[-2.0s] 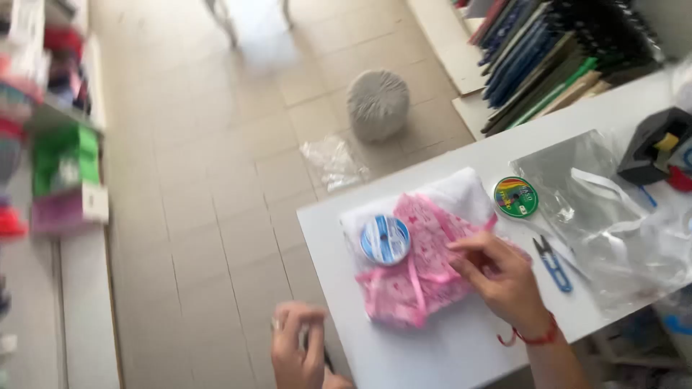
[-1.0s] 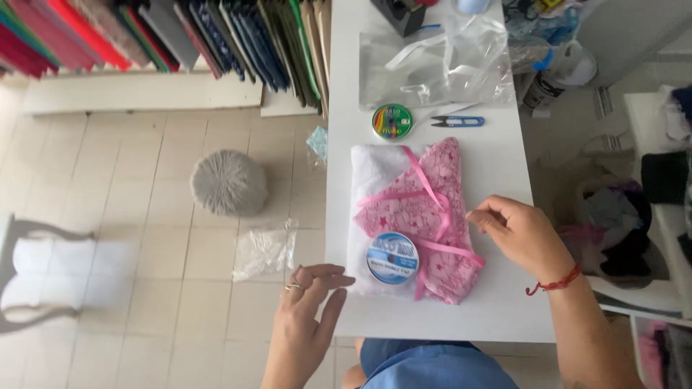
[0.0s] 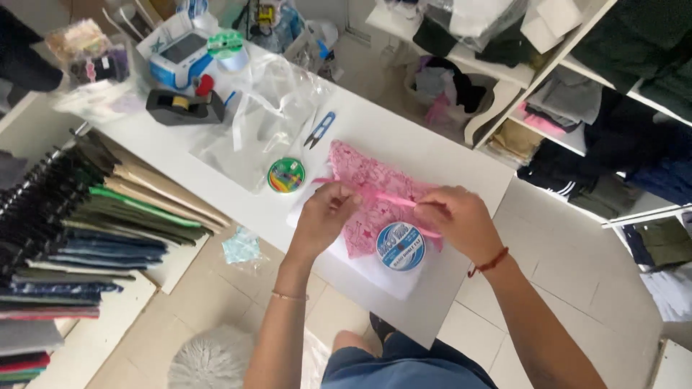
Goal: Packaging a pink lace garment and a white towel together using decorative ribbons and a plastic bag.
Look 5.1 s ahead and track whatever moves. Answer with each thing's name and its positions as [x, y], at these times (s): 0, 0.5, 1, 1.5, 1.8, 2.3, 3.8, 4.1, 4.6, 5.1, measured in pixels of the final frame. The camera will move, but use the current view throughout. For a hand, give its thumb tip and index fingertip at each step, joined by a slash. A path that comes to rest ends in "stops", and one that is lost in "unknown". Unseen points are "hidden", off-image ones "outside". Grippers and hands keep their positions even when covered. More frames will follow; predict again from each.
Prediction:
pink satin ribbon: [389, 199] [384, 194] [381, 206] [388, 202] [390, 197] [388, 200] [376, 199] [378, 201] [390, 197] [373, 200]
left hand: [363, 200]/[357, 201] [355, 205]/[352, 208] [358, 186]/[361, 191] [367, 195]/[363, 205] [379, 193]/[377, 201] [379, 197]/[378, 202] [381, 210]/[371, 204] [383, 211]/[375, 204] [382, 204]/[374, 200] [373, 208]/[368, 200]
right hand: [414, 208]/[419, 209] [417, 192]/[419, 192] [417, 201]/[419, 204] [415, 191]/[418, 190] [413, 187]/[412, 184] [410, 186]/[403, 179] [377, 208]/[375, 207] [383, 206]/[382, 199] [422, 186]/[412, 187] [379, 220]/[369, 209]

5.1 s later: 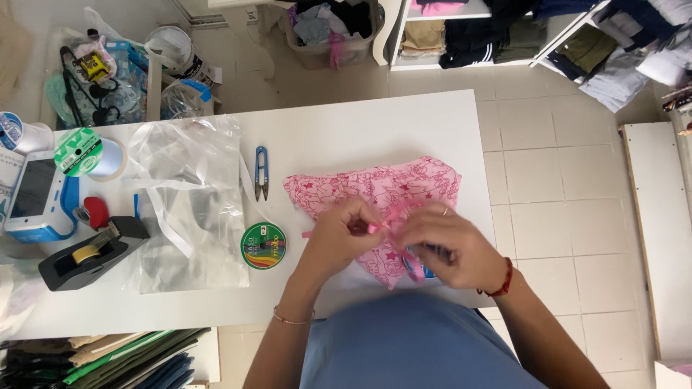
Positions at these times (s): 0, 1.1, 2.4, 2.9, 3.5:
pink satin ribbon: [384, 227] [383, 221] [378, 216] [377, 216] [367, 234]
ribbon spool with blue and white label: [426, 258] [426, 258] [426, 258] [426, 258] [426, 244]
left hand: [387, 232]/[376, 226] [376, 219]/[375, 227] [346, 209]/[351, 201] [351, 225]/[352, 219] [358, 265]/[356, 251]
right hand: [410, 249]/[394, 249] [388, 213]/[382, 210] [419, 195]/[412, 186] [420, 218]/[425, 199] [416, 255]/[408, 195]

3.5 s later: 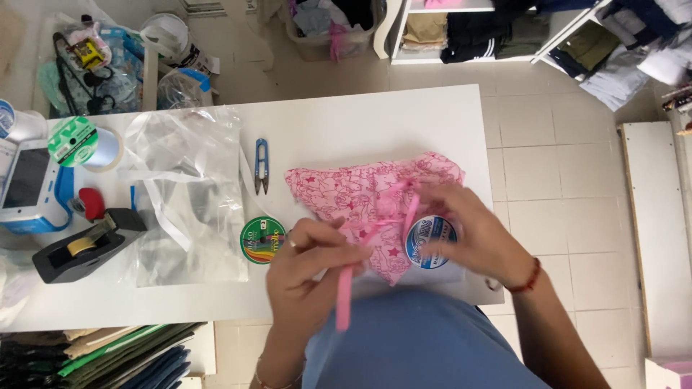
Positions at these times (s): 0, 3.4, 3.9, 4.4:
pink satin ribbon: [373, 232] [403, 218] [399, 219] [401, 226]
left hand: [364, 263]/[363, 249] [364, 249]/[358, 243] [360, 246]/[354, 240] [389, 287]/[387, 273]

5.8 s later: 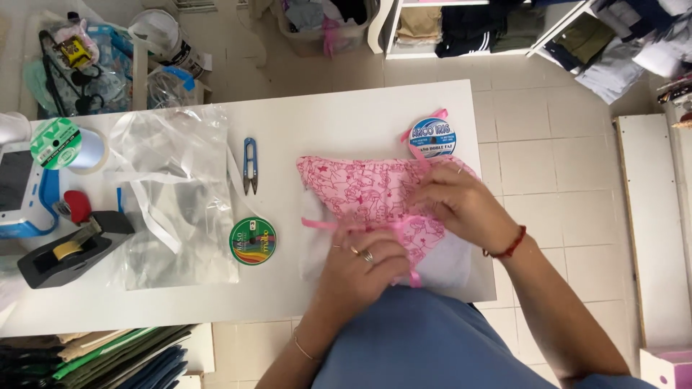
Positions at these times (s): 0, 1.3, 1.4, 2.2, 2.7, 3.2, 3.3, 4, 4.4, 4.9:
pink satin ribbon: [400, 227] [380, 227] [379, 228] [387, 222] [386, 222] [383, 221] [383, 220] [382, 221] [387, 216] [389, 218]
left hand: [415, 269]/[410, 262] [357, 267]/[366, 272] [365, 272]/[371, 276] [383, 212]/[389, 218] [386, 213]/[387, 221] [384, 208]/[388, 218] [385, 208]/[388, 217] [383, 212]/[386, 217] [385, 211]/[387, 215] [388, 212]/[393, 214]
right hand: [418, 199]/[407, 203] [402, 166]/[398, 172] [402, 166]/[397, 172] [407, 183]/[400, 190] [410, 186]/[401, 198] [402, 195]/[396, 205] [401, 199]/[394, 207] [417, 197]/[411, 184] [399, 221]/[395, 213] [386, 229]/[383, 229]

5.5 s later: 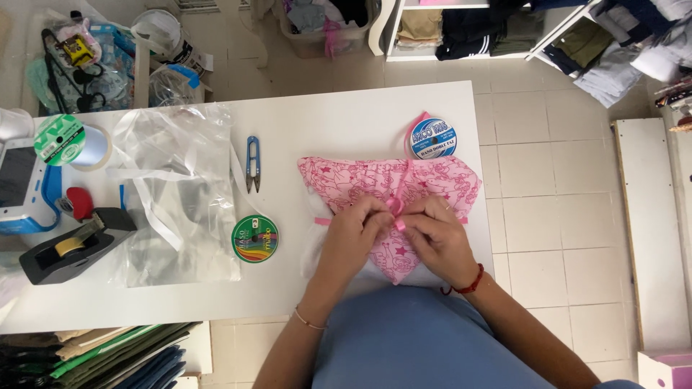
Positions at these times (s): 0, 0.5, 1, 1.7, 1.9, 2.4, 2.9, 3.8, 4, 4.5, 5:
pink satin ribbon: [397, 215] [396, 220] [399, 212] [398, 219] [391, 226] stops
left hand: [392, 215]/[388, 218] [402, 231]/[391, 223] [406, 227]/[389, 225] [396, 222]/[382, 220] [396, 236]/[383, 230] [395, 242]/[380, 234] [389, 219]/[382, 235] [381, 242]/[373, 247] [396, 270]/[374, 250] [377, 212]/[388, 204] [386, 228]/[378, 221]
right hand: [400, 224]/[395, 227] [405, 215]/[392, 213] [423, 193]/[429, 196] [430, 229]/[432, 233] [407, 254]/[408, 240] [398, 224]/[384, 210] [400, 220]/[387, 202] [402, 202]/[397, 189] [406, 202]/[403, 187] [397, 240]/[396, 234] [401, 243]/[401, 239]

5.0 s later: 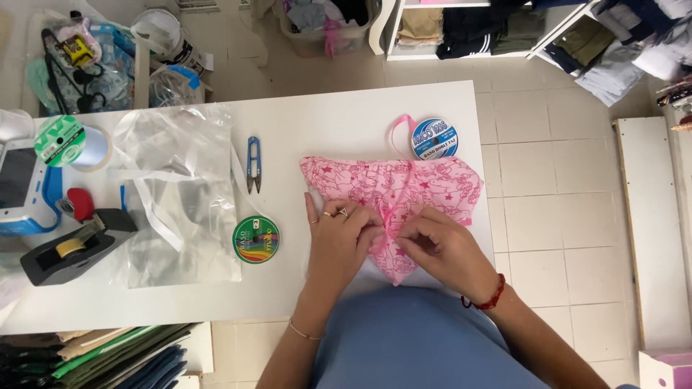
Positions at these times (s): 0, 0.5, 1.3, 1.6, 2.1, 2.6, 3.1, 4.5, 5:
left hand: [385, 229]/[377, 222] [380, 222]/[374, 216] [377, 229]/[366, 222] [374, 216]/[373, 201] [371, 227]/[365, 228] [373, 226]/[364, 231] [378, 238]/[366, 230] [386, 234]/[382, 229] [384, 229]/[382, 222]
right hand: [400, 244]/[400, 240] [417, 247]/[417, 239] [387, 254]/[388, 248] [397, 251]/[395, 244] [410, 240]/[406, 230] [408, 237]/[401, 226] [404, 235]/[400, 222] [395, 230]/[393, 224] [402, 224]/[399, 219]

